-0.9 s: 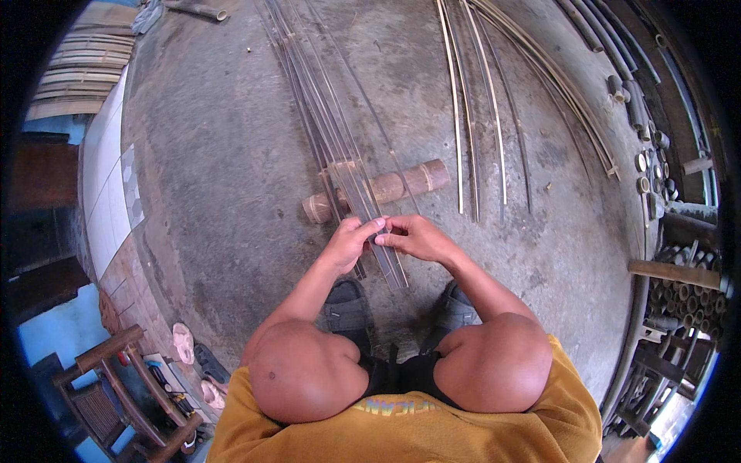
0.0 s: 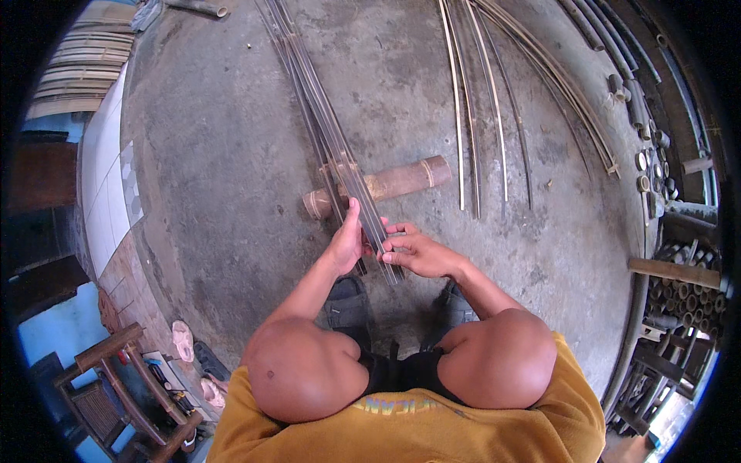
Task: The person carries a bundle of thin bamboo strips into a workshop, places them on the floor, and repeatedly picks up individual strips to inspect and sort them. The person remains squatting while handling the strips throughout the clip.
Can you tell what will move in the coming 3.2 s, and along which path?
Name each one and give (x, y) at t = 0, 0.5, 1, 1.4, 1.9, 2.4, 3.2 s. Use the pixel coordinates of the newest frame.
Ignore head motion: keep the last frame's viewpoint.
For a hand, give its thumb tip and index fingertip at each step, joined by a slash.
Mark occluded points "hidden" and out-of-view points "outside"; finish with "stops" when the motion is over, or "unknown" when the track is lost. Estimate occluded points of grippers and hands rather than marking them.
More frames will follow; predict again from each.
left hand: (352, 200)/(387, 221) (364, 203)/(376, 214) (371, 198)/(379, 218) (371, 199)/(374, 215) (351, 226)/(344, 230) (356, 216)/(350, 225) (365, 214)/(365, 215)
right hand: (385, 260)/(384, 258) (395, 249)/(394, 229) (389, 249)/(383, 239) (388, 249)/(384, 246) (380, 239)/(380, 242) (375, 244)/(371, 245) (372, 249)/(371, 251)

